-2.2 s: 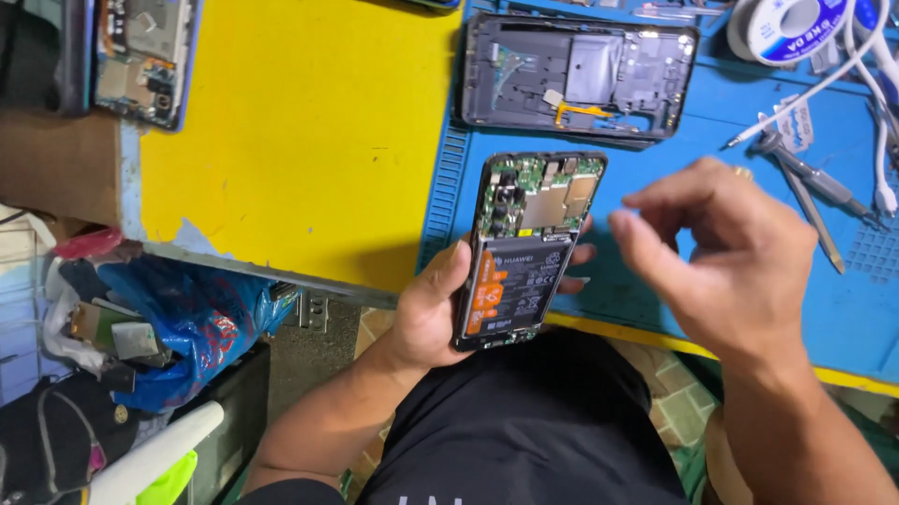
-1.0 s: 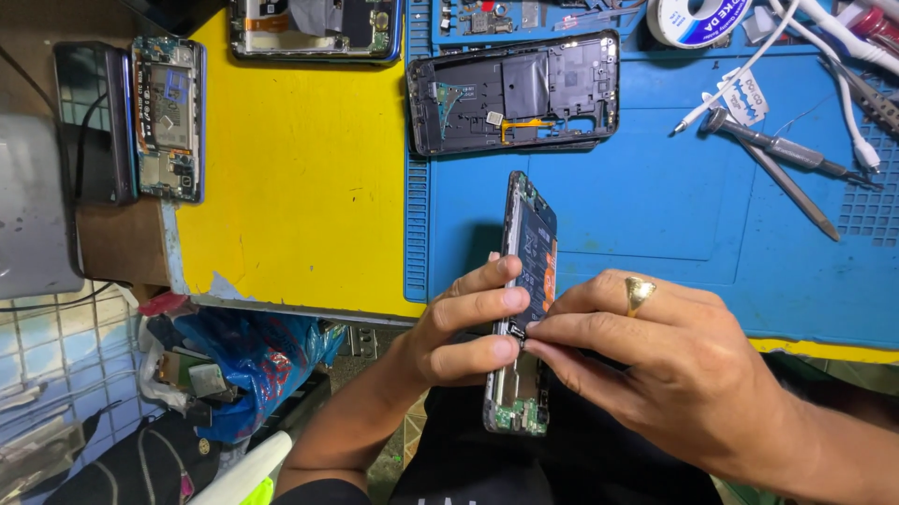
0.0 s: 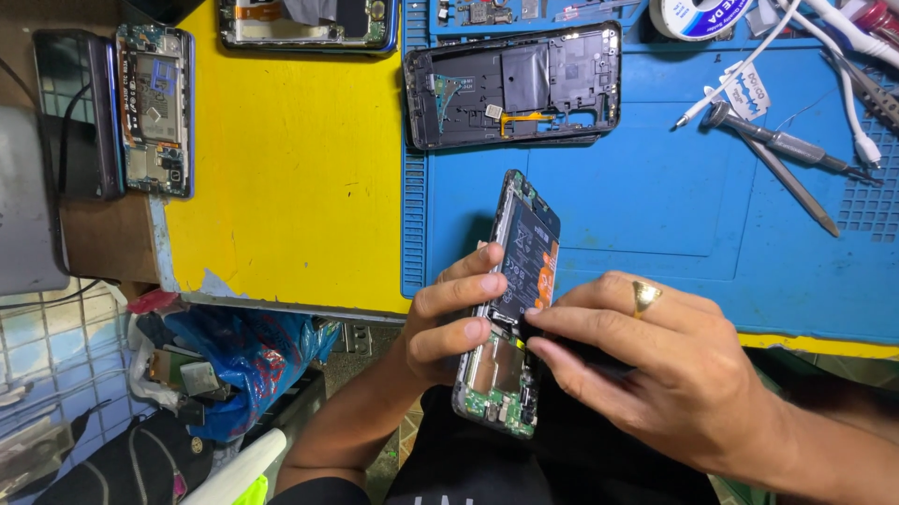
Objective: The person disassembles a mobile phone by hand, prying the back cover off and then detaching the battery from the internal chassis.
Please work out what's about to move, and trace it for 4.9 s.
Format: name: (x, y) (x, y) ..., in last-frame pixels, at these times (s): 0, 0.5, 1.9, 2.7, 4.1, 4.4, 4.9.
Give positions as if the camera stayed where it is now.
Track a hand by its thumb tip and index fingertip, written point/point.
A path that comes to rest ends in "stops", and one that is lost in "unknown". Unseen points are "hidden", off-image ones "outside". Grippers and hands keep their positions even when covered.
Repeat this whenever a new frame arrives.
opened phone chassis with battery and green circuit board: (508, 303) (510, 305) (514, 315) (560, 304) (588, 284) stops
black phone display with flex cable: hidden hidden hidden hidden hidden outside (636, 278)
left hand: (502, 355)/(482, 330) (502, 352)/(486, 352) (517, 352)/(482, 309) (558, 373)/(512, 216) (551, 340)/(536, 249) (548, 249)/(604, 205) (517, 274)/(537, 239)
right hand: (536, 350)/(531, 314) (539, 358)/(534, 331) (552, 355)/(524, 354) (620, 360)/(630, 275) outside outside outside

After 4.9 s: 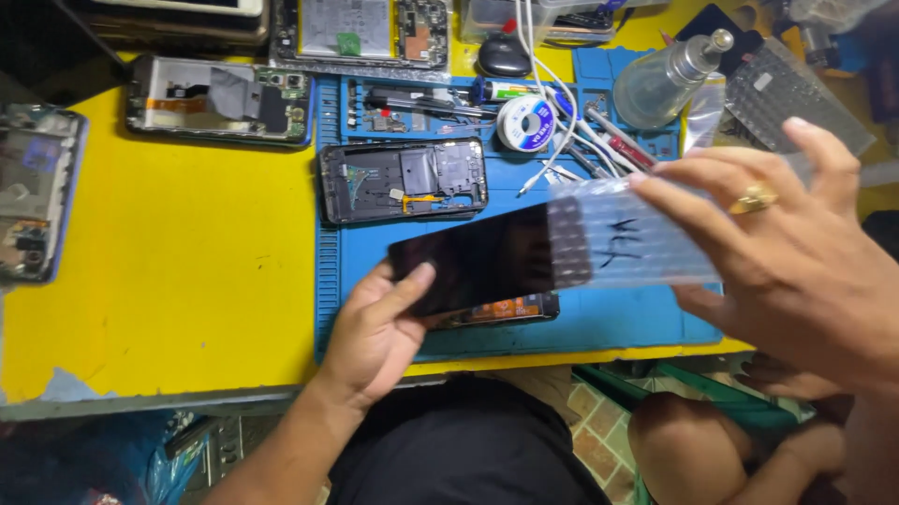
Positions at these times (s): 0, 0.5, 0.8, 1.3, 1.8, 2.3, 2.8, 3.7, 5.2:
opened phone chassis with battery and green circuit board: (485, 310) (485, 310) (485, 310) (485, 310) (485, 310) (485, 310) (485, 310) (474, 288) (469, 296)
black phone display with flex cable: (513, 255) (545, 283) (579, 281) (572, 294) (590, 278) (590, 272) (565, 268) (557, 261) (557, 261)
bubble wrap sleeve marked Y7A: (653, 234) (731, 177) (731, 177) (731, 177) (731, 177) (731, 177) hidden hidden hidden
left hand: (429, 272)/(441, 246) (481, 339)/(499, 317) (483, 357)/(513, 346) (489, 321)/(507, 292) (442, 305)/(444, 281) (437, 304)/(435, 281) (437, 300)/(440, 272) (441, 311)/(449, 306) (429, 327)/(430, 308)
right hand: (677, 299)/(643, 181) (643, 326)/(603, 216) (595, 327)/(556, 241) (555, 366)/(585, 256) (598, 320)/(581, 255) (608, 318)/(577, 258) (556, 314)/(553, 274) (476, 313)/(457, 305) (465, 321)/(457, 310)

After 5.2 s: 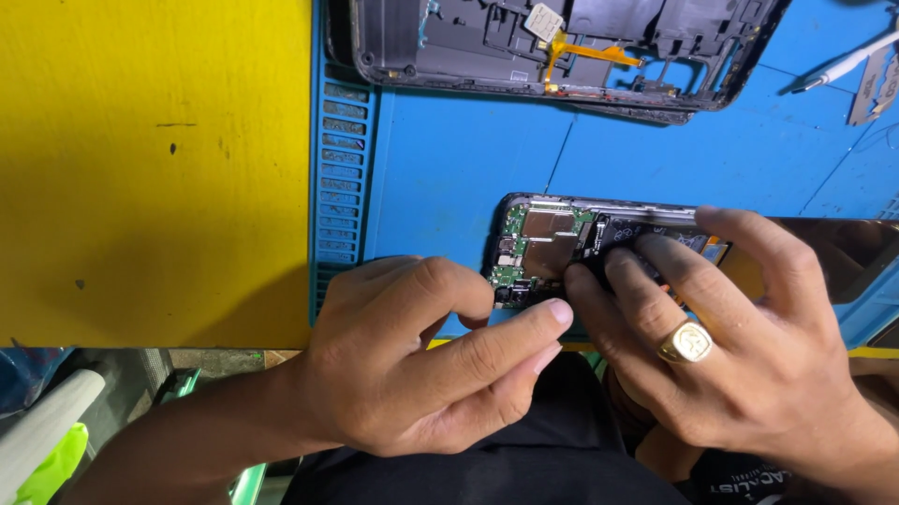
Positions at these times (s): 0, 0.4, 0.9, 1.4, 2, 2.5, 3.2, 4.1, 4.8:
opened phone chassis with battery and green circuit board: (607, 250) (606, 247) (615, 246) (626, 248) (622, 256) (630, 269) (635, 260) (637, 266) (638, 259)
left hand: (545, 341)/(563, 310) (541, 338)/(563, 312) (554, 324)/(564, 305) (543, 287)/(584, 275) (577, 316)/(593, 284) (603, 257)/(581, 277) (611, 307)/(615, 291) (607, 306)/(601, 287) (621, 276)/(575, 300)
right hand: (593, 303)/(577, 269) (584, 323)/(572, 266) (589, 303)/(580, 276) (624, 322)/(622, 272) (616, 322)/(606, 276) (632, 344)/(619, 270) (623, 319)/(618, 269) (634, 318)/(628, 268) (625, 318)/(627, 258)

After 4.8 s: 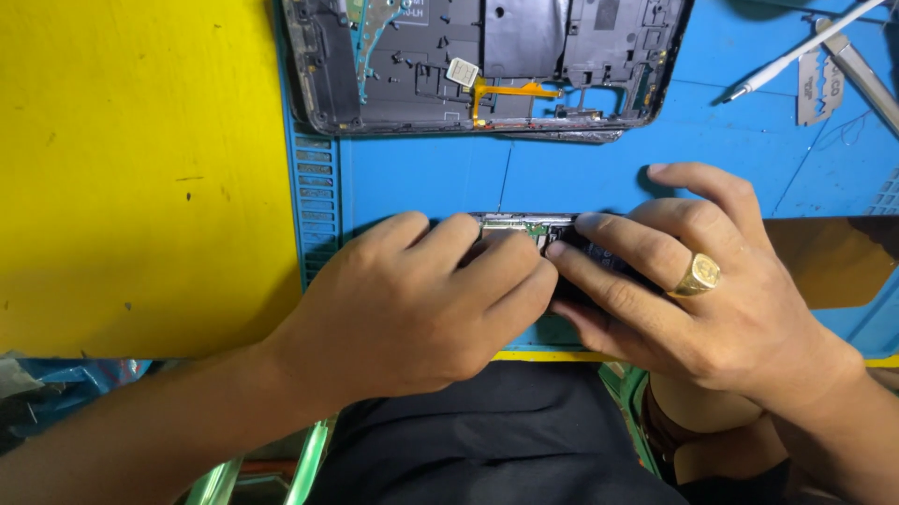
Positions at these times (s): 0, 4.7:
opened phone chassis with battery and green circuit board: (562, 245) (487, 132)
left hand: (532, 260)/(499, 287) (486, 187)/(463, 238)

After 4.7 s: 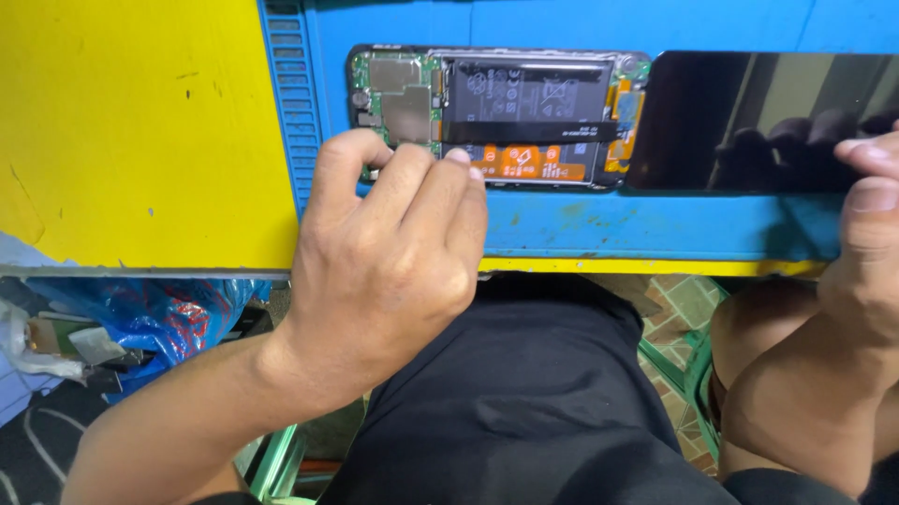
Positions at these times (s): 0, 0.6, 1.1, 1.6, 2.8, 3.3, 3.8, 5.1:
opened phone chassis with battery and green circuit board: (494, 119) (490, 134) (487, 140) (488, 141) (487, 142) (497, 228) stops
left hand: (466, 150)/(453, 203) (472, 173)/(464, 192) (468, 174)/(462, 208) (471, 174)/(462, 212) (472, 176)/(459, 217) (500, 188)/(483, 190) outside outside

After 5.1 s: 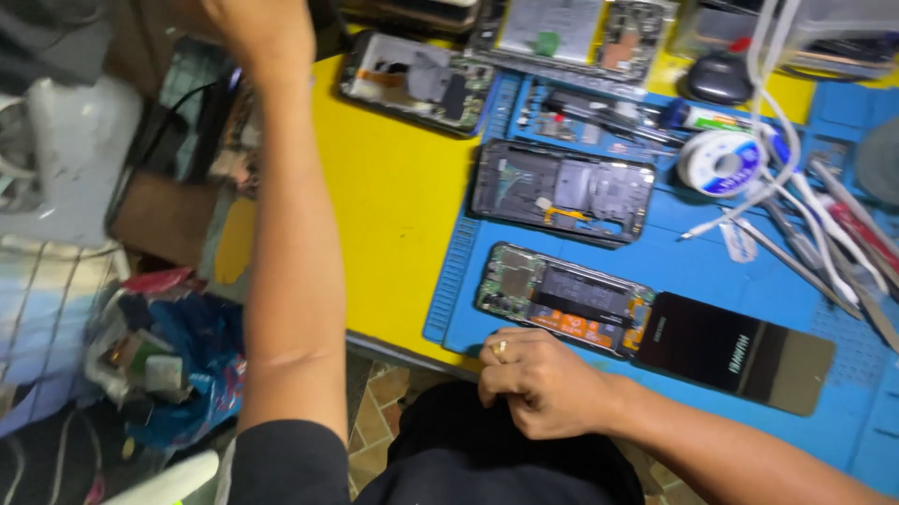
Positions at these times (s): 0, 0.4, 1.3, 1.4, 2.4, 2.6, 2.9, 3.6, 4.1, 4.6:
left hand: outside (518, 18)/outside (538, 38)/(549, 45) (652, 133)/(625, 141) (652, 148)/(581, 190) (659, 147)/(605, 195) (655, 156)/(626, 197) (639, 145)/(603, 187) (628, 171)/(562, 210) (624, 176)/(561, 210)
right hand: (526, 385)/(491, 401) (497, 381)/(476, 386) (546, 373)/(516, 394) (545, 376)/(513, 396) (539, 377)/(519, 380) (533, 383)/(526, 378) (533, 386)/(530, 382) (540, 387)/(524, 391) (531, 380)/(505, 405) (525, 379)/(499, 405)

